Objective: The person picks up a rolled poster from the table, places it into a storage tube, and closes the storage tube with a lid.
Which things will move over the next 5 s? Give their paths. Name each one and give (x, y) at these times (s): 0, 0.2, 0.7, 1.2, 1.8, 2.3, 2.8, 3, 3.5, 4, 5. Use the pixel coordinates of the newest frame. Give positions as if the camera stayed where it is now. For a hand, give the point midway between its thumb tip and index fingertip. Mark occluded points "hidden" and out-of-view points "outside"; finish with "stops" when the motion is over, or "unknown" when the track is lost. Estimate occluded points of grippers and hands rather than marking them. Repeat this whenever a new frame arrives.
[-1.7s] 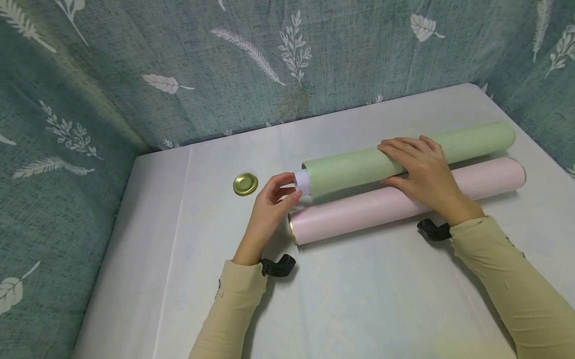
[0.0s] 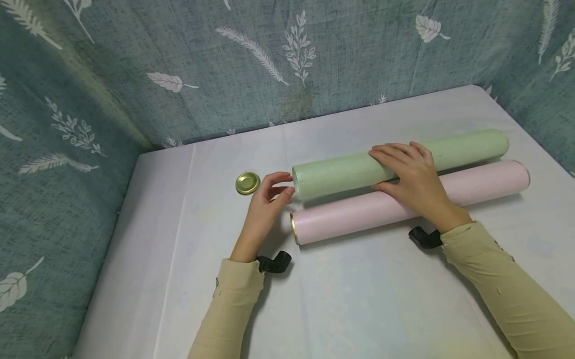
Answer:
round gold metal lid: (248, 182) (248, 182) (248, 182) (248, 182) (251, 188) (254, 194) (254, 197) (254, 197) (247, 190) stops
left hand: (284, 182) (266, 177) (233, 179) (242, 188) (249, 197) (252, 203) (251, 193) (250, 194) (246, 186) (246, 193) (249, 191)

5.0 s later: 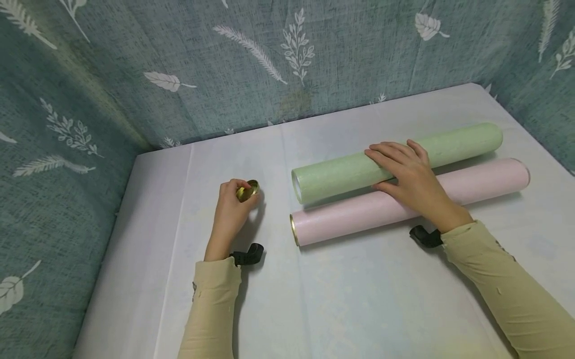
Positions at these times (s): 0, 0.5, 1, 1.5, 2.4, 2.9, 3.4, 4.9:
round gold metal lid: (249, 190) (249, 189) (251, 189) (254, 186) (280, 181) (290, 182) (294, 185) (297, 186)
left hand: (248, 192) (248, 195) (249, 186) (254, 181) (277, 179) (286, 182) (292, 184) (297, 184)

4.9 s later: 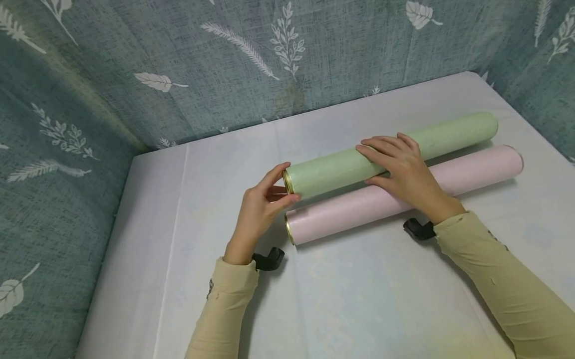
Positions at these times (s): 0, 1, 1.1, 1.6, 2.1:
light green storage tube: (393, 154) (378, 151) (377, 151) (378, 152) (373, 154)
round gold metal lid: (287, 182) (272, 178) (272, 178) (274, 182) (268, 182)
left hand: (287, 181) (275, 189) (275, 190) (275, 192) (270, 192)

